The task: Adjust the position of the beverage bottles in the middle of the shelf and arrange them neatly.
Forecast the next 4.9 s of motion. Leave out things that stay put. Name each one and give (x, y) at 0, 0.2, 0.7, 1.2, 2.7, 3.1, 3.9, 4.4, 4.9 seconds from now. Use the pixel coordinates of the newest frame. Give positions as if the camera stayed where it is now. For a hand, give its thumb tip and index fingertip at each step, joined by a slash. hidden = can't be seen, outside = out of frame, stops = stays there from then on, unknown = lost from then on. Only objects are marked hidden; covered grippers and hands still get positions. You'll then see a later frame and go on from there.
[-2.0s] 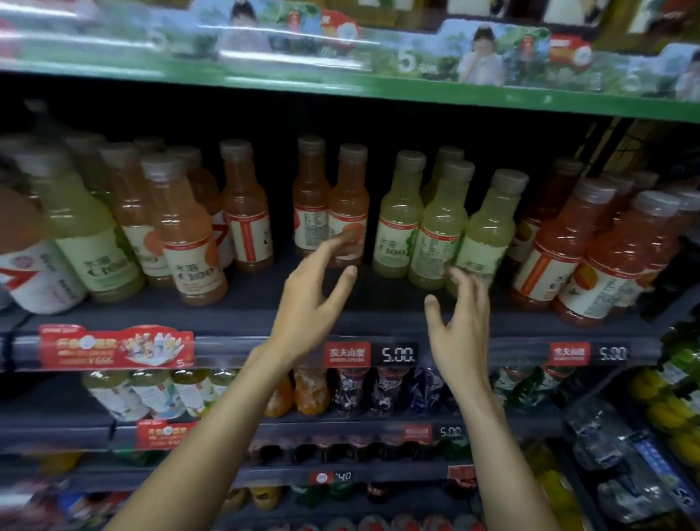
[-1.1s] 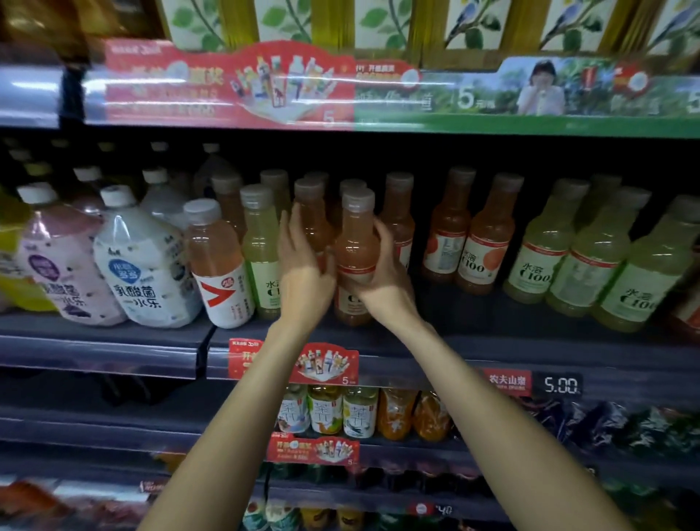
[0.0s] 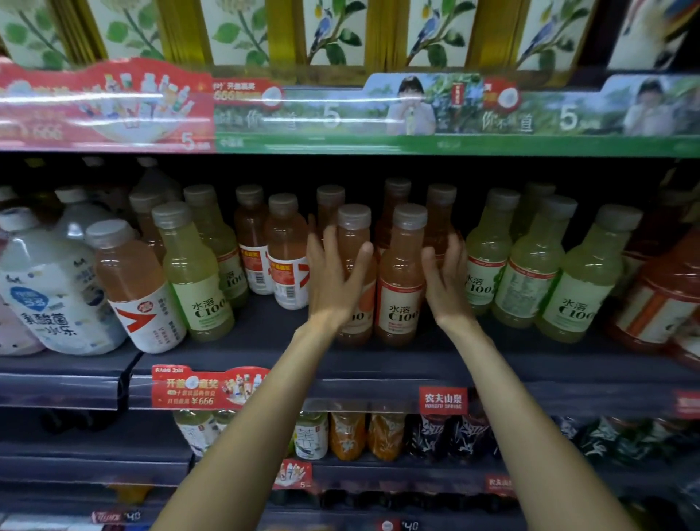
orange C100 drink bottle: (353, 276) (357, 271) (359, 267) (356, 257) stops
orange C100 drink bottle: (329, 224) (332, 221) (341, 223) (352, 215) stops
orange C100 drink bottle: (439, 232) (439, 229) (397, 231) (398, 222) stops
green C100 drink bottle: (195, 276) (195, 276) (195, 276) (195, 276) (292, 287) (503, 304) (557, 288) (557, 294) (557, 294)
pink drink bottle with red V label: (137, 288) (137, 288) (137, 288) (137, 288) (179, 272) (186, 292) (186, 292) (186, 292) (192, 274)
left hand: (369, 242)/(335, 221) (367, 237)/(342, 230) (395, 269)/(354, 219) (346, 264)/(317, 232) (194, 297)/(137, 261) (448, 329)/(443, 298) (533, 323)/(514, 286) (209, 305)/(200, 283) (153, 293)/(155, 267)
right hand: (433, 247)/(449, 226) (439, 240)/(453, 226) (426, 252)/(423, 238) (422, 275)/(433, 247) (264, 323)/(312, 264) (463, 333)/(540, 278) (546, 313)/(603, 271) (327, 322)/(327, 310) (165, 307)/(219, 253)

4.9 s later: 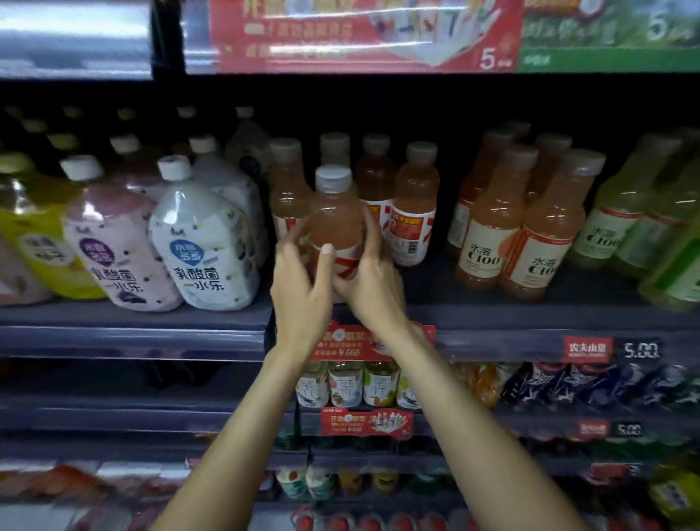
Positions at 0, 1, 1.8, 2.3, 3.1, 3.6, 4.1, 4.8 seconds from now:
orange C100 drink bottle: (290, 203) (295, 205) (345, 240) (515, 237) (512, 240) (523, 236) stops
green C100 drink bottle: (680, 263) (680, 263) (680, 263) (680, 263) (680, 263) outside (699, 237) outside
green C100 drink bottle: (335, 159) (333, 203) (471, 263) outside (666, 235) (671, 237) (665, 224) (656, 228)
pink drink bottle with red V label: (336, 228) (420, 227) stops
left hand: (328, 244)/(308, 220) (304, 237)/(272, 185) (365, 275)/(319, 207) (545, 267)/(494, 216) (533, 257)/(482, 214) (683, 254)/(633, 203) (671, 240)/(634, 206) (457, 241)/(426, 208)
right hand: (319, 261)/(366, 205) (320, 200)/(350, 181) (434, 275)/(495, 240) outside (635, 241)/(692, 202) outside outside (577, 267)/(580, 235)

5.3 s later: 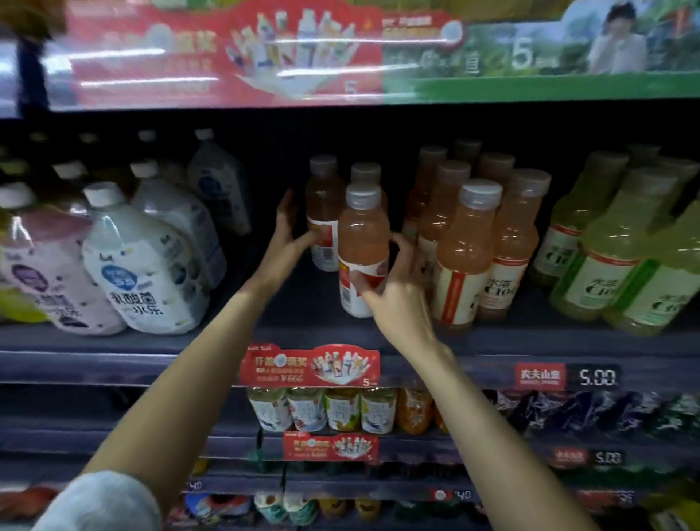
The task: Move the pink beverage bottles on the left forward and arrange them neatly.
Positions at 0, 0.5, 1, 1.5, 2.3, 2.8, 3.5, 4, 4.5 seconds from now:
orange C100 drink bottle: (510, 247) (510, 247) (510, 247) (510, 247) (510, 247) (510, 247) (483, 249) stops
orange C100 drink bottle: (440, 224) (440, 224) (440, 224) (440, 224) (440, 224) (440, 224) (436, 222) (428, 224) (394, 220)
orange C100 drink bottle: (492, 181) (492, 181) (492, 181) (492, 181) (492, 181) (492, 181) (492, 181) (465, 203) (442, 199)
orange C100 drink bottle: (465, 258) (465, 258) (465, 258) (465, 258) (465, 258) (465, 258) (432, 261) (445, 264) (437, 264)
pink drink bottle with red V label: (363, 251) (357, 249) (353, 248) (340, 252) (300, 260) stops
pink drink bottle with red V label: (370, 197) (378, 195) (353, 194) (323, 197) (283, 214) stops
pink drink bottle with red V label: (325, 214) (323, 226) (309, 233) (291, 243) (243, 259) (249, 261) stops
left hand: (332, 230)/(295, 195) (328, 236)/(312, 219) (337, 260)/(302, 202) (313, 258)/(289, 210) (260, 270)/(201, 226) (468, 303)/(407, 231) (464, 270)/(421, 231) (479, 265)/(436, 222) (473, 265)/(422, 232)
right hand: (349, 272)/(389, 235) (332, 268)/(375, 224) (315, 274)/(369, 197) (307, 279)/(342, 209) (291, 287)/(320, 220) (481, 283)/(542, 224) (481, 256)/(499, 206) (487, 222)/(474, 205) (499, 236)/(471, 208)

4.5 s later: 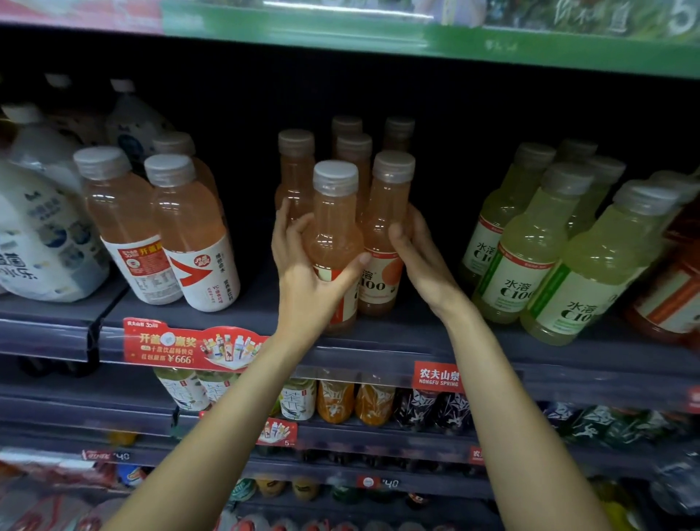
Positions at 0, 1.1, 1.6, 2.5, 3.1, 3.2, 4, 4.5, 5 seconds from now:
orange C100 drink bottle: (295, 197) (300, 216) stops
pink drink bottle with red V label: (194, 235) (194, 235) (194, 235) (188, 237) (189, 239) (179, 238) (170, 230) (208, 235) (207, 228)
pink drink bottle with red V label: (130, 228) (130, 228) (130, 228) (135, 228) (113, 239) (108, 240) (99, 240) (93, 240) (89, 241)
left hand: (368, 254)/(321, 213) (299, 228)/(283, 199) (258, 270)/(267, 244) (158, 261)/(112, 202) (149, 250)/(87, 182) (127, 253)/(88, 182) (108, 256)/(86, 190) (104, 253)/(82, 190) (96, 254)/(72, 195)
right hand: (387, 223)/(388, 193) (369, 255)/(421, 213) (333, 295)/(339, 278) (160, 253)/(210, 180) (187, 255)/(217, 198) (182, 255)/(193, 218) (109, 265)/(128, 219) (186, 245)/(245, 189) (158, 221)/(145, 170)

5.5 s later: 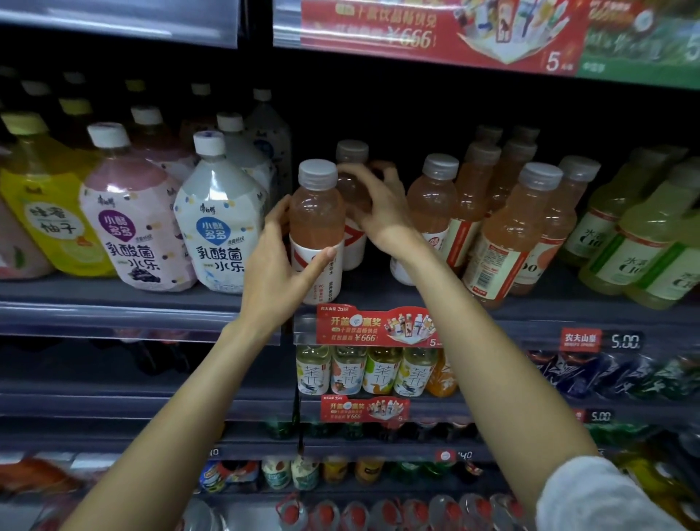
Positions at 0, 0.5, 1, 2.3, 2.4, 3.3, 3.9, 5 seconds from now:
orange C100 drink bottle: (511, 238) (511, 238) (511, 238) (511, 238) (511, 238) (511, 238) (513, 236) (454, 233)
pink drink bottle with red V label: (427, 220) (427, 220) (427, 220) (406, 234) (396, 239) (385, 236) (393, 237) (393, 237)
pink drink bottle with red V label: (351, 206) (335, 199) (325, 192) (328, 182) stops
pink drink bottle with red V label: (317, 232) (318, 233) (319, 233) (316, 230) (316, 230) (318, 233) (333, 236) (333, 236)
left hand: (334, 245)/(286, 195) (334, 244)/(289, 198) (336, 246)/(292, 197) (337, 279)/(284, 202) (336, 279)/(283, 203) (334, 285)/(284, 215) (513, 266)/(473, 229) (471, 263)/(427, 216)
right hand: (348, 204)/(335, 167) (333, 181)/(352, 149) (327, 181)/(334, 150) (391, 234)/(437, 193) (379, 238)/(425, 196) (364, 243)/(417, 197) (520, 276)/(528, 241) (447, 275)/(472, 239)

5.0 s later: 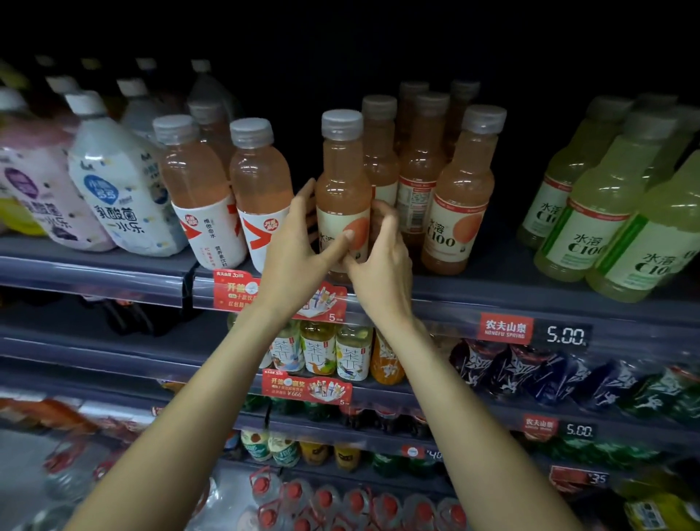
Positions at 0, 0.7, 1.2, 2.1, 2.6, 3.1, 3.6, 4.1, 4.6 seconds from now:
orange C100 drink bottle: (460, 195) (460, 195) (460, 195) (460, 195) (450, 199) (411, 208) (405, 207) stops
orange C100 drink bottle: (380, 170) (375, 176) (362, 171) (349, 157) stops
orange C100 drink bottle: (420, 175) (420, 175) (420, 175) (420, 175) (420, 175) (420, 175) (420, 175) (431, 160) (462, 177)
left hand: (354, 229)/(312, 178) (349, 220)/(306, 166) (346, 219)/(305, 167) (342, 226)/(298, 165) (343, 242)/(303, 181) (343, 244)/(303, 182) (360, 244)/(330, 195) (423, 220)/(377, 149) (414, 221)/(381, 159)
right hand: (336, 243)/(372, 206) (376, 160)/(394, 135) (354, 143)/(375, 134) (454, 201)/(450, 187) (423, 213)/(490, 155) (400, 233)/(430, 171) (395, 235)/(421, 182) (424, 154)/(431, 140) (452, 172)/(476, 144)

